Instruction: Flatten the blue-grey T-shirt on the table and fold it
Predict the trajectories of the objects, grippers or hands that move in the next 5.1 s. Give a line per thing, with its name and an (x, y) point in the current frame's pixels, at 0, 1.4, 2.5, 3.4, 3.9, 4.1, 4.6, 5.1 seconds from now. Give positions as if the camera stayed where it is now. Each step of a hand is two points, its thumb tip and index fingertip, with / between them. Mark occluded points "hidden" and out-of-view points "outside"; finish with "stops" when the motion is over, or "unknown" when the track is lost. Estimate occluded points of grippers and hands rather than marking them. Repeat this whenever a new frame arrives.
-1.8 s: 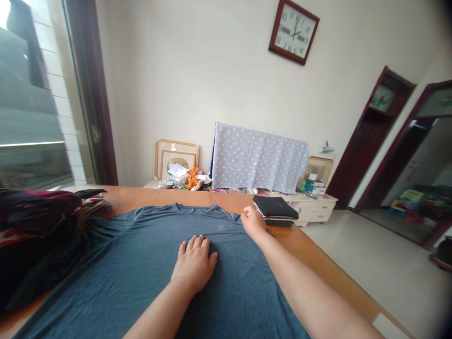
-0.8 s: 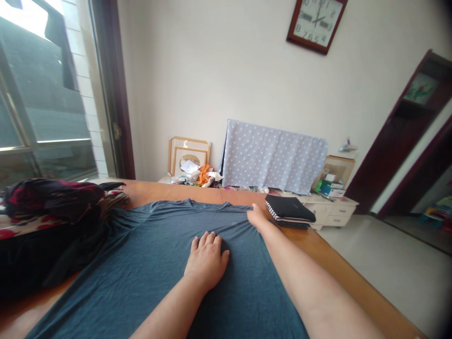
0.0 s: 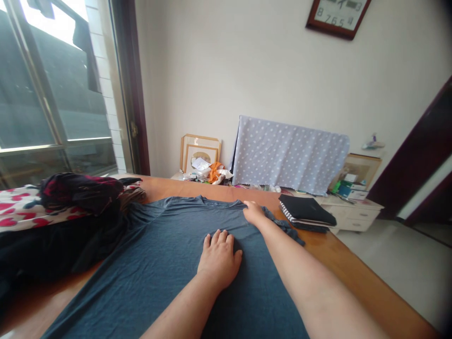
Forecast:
blue-grey T-shirt: (201, 273) (222, 304) (212, 310) outside outside outside outside outside
left hand: (240, 251)/(234, 238) (255, 261)/(238, 253) (257, 290)/(242, 258) outside/(103, 330) outside outside outside/(157, 300) (284, 287)/(277, 272)
right hand: (246, 210)/(243, 203) outside outside outside outside outside unknown

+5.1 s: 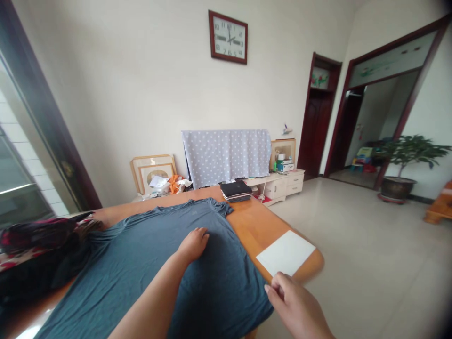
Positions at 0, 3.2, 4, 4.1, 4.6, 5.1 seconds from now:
blue-grey T-shirt: (180, 257) (151, 277) (162, 251) (164, 250) (172, 249) (166, 247)
left hand: (208, 235)/(208, 231) (90, 284)/(91, 280) (89, 232)/(90, 231) (91, 230)/(93, 230) (101, 233)/(103, 233) (107, 223)/(105, 224)
right hand: (272, 288)/(278, 297) (183, 300)/(185, 300) (190, 235)/(193, 239) (191, 234)/(194, 238) stops

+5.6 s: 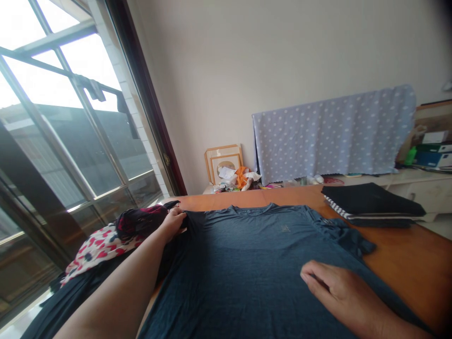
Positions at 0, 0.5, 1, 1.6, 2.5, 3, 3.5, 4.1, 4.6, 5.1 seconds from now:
blue-grey T-shirt: (258, 284) (259, 286) (258, 292) (257, 294) (260, 288) (260, 291) (261, 292) (261, 291) (261, 293) (262, 288)
left hand: (188, 215)/(187, 216) (200, 214)/(197, 211) (193, 240)/(195, 236) (188, 241)/(188, 243) (219, 235)/(215, 235) (206, 214)/(207, 216) (212, 259)/(211, 250) (202, 238)/(202, 238) (214, 242)/(207, 250) (226, 235)/(225, 233)

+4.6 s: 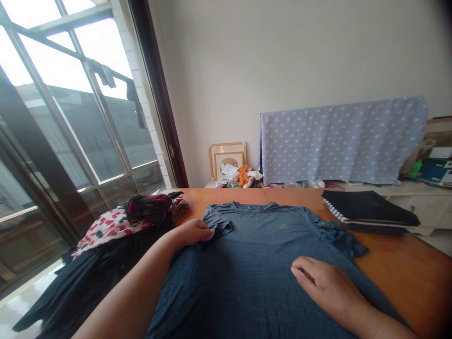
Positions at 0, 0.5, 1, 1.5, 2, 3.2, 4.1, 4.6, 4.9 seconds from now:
blue-grey T-shirt: (256, 280) (257, 277) (258, 277) (256, 279) (253, 290) (251, 282) (251, 276) stops
left hand: (215, 232)/(208, 238) (226, 227)/(226, 224) (229, 210)/(228, 214) (231, 231)/(230, 228) (249, 279)/(241, 273) (244, 290)/(240, 282) stops
right hand: (297, 271)/(297, 278) (297, 271)/(297, 278) (298, 271)/(296, 277) (298, 273)/(295, 277) (297, 274)/(295, 278) (349, 238)/(346, 243) (325, 213)/(327, 214) (311, 204)/(312, 206) (311, 211)/(310, 214)

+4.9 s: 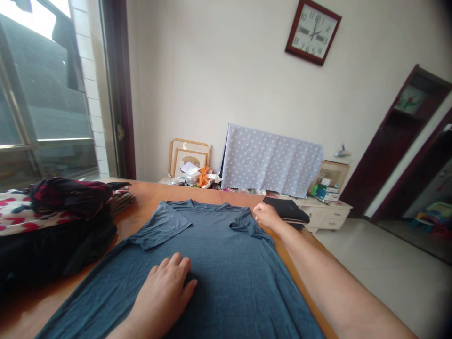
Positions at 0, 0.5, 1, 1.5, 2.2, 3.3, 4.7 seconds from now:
blue-grey T-shirt: (199, 271) (198, 272) (197, 274) (197, 271) (198, 269) (194, 275) (196, 299)
left hand: (192, 281)/(189, 276) (192, 280)/(189, 276) (193, 280)/(189, 276) (191, 281)/(188, 276) (191, 281)/(189, 275) (192, 281)/(188, 275) (203, 285)/(190, 282)
right hand: (255, 212)/(254, 215) (263, 232)/(262, 234) (269, 248)/(266, 251) (250, 229)/(248, 232) (230, 224)/(231, 226) (271, 233)/(271, 237) outside/(312, 334)

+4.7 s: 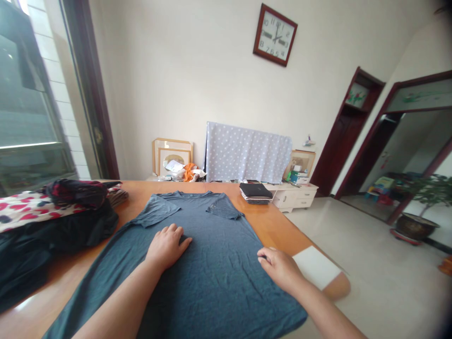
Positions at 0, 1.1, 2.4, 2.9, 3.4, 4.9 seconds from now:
blue-grey T-shirt: (187, 248) (188, 255) (184, 271) (185, 287) (186, 282) (184, 285)
left hand: (191, 238)/(182, 240) (138, 229)/(136, 234) outside outside outside outside
right hand: (264, 258)/(259, 255) (261, 275)/(257, 267) (277, 294)/(274, 281) (261, 329)/(253, 311) outside (280, 314)/(276, 315)

